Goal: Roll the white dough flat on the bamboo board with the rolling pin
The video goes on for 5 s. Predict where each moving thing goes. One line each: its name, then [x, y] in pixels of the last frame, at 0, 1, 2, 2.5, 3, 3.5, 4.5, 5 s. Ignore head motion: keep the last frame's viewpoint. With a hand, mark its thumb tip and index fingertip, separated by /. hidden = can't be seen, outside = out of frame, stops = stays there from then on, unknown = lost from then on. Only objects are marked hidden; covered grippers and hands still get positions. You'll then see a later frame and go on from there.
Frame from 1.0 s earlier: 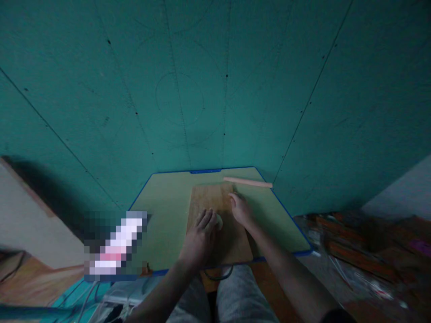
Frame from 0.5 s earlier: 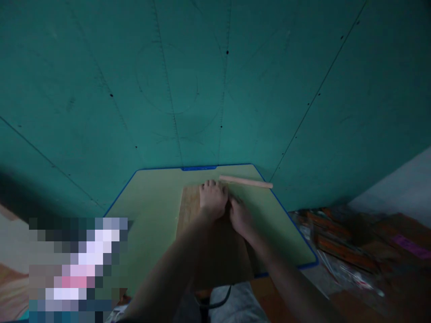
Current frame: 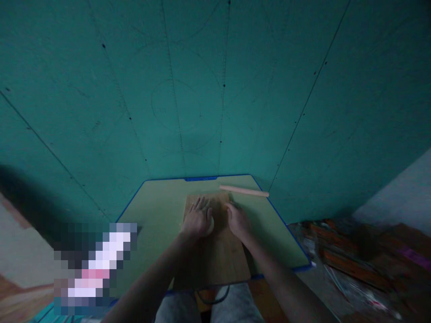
white dough: [209, 225] [206, 215] hidden hidden [202, 223] [202, 228] [199, 223] [198, 220]
bamboo cutting board: [211, 239] [210, 233] [204, 235] [206, 235] [209, 215] [205, 218] [203, 235] [201, 230]
left hand: [210, 211]/[212, 204] [202, 194]/[202, 195] [197, 212]/[199, 216] [205, 232]/[208, 240] [199, 204]/[200, 203] [196, 211]/[200, 212] [187, 238]/[191, 220] [192, 241]/[195, 219]
right hand: [229, 211]/[223, 205] [211, 197]/[209, 196] [205, 225]/[204, 225] [215, 236]/[210, 242] [205, 207]/[205, 205] [202, 210]/[202, 213] [196, 244]/[194, 242] [197, 208]/[197, 208]

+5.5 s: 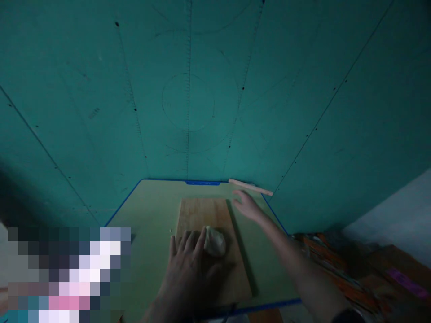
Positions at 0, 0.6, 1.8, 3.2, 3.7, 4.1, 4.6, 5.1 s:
white dough: [215, 242] [216, 246] hidden hidden hidden hidden hidden [205, 245]
bamboo cutting board: [209, 249] [207, 243] hidden hidden hidden hidden [203, 287] [202, 273]
wooden rolling pin: [251, 187] [244, 180] [207, 195] [203, 196] stops
left hand: [216, 259]/[207, 229] [215, 258]/[217, 235] unknown
right hand: [234, 201]/[230, 194] [246, 186]/[245, 187] [202, 194]/[204, 190] [200, 193]/[204, 179] [200, 192]/[204, 183] [217, 219]/[215, 209] [208, 259]/[204, 239] [209, 217]/[205, 218]

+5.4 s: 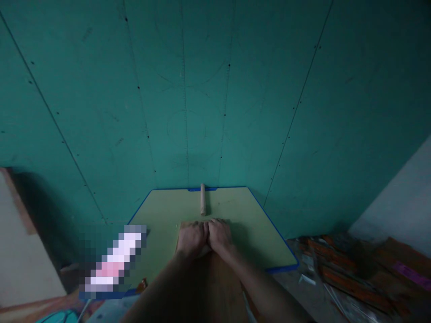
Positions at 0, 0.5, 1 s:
white dough: [205, 249] [201, 252] [193, 243]
left hand: [204, 231]/[204, 230] [195, 228]/[198, 234] [198, 304]/[208, 282]
right hand: [208, 224]/[205, 227] [205, 235]/[202, 238] [196, 226]/[196, 231]

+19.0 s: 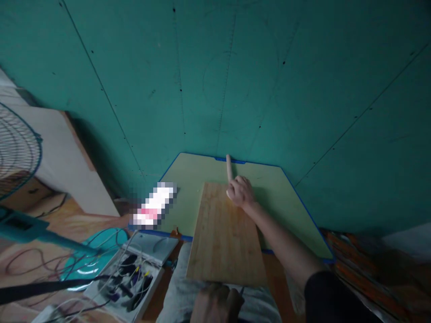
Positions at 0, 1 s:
white dough: [232, 191] [231, 206]
left hand: [229, 301]/[232, 308] [230, 306]/[233, 317]

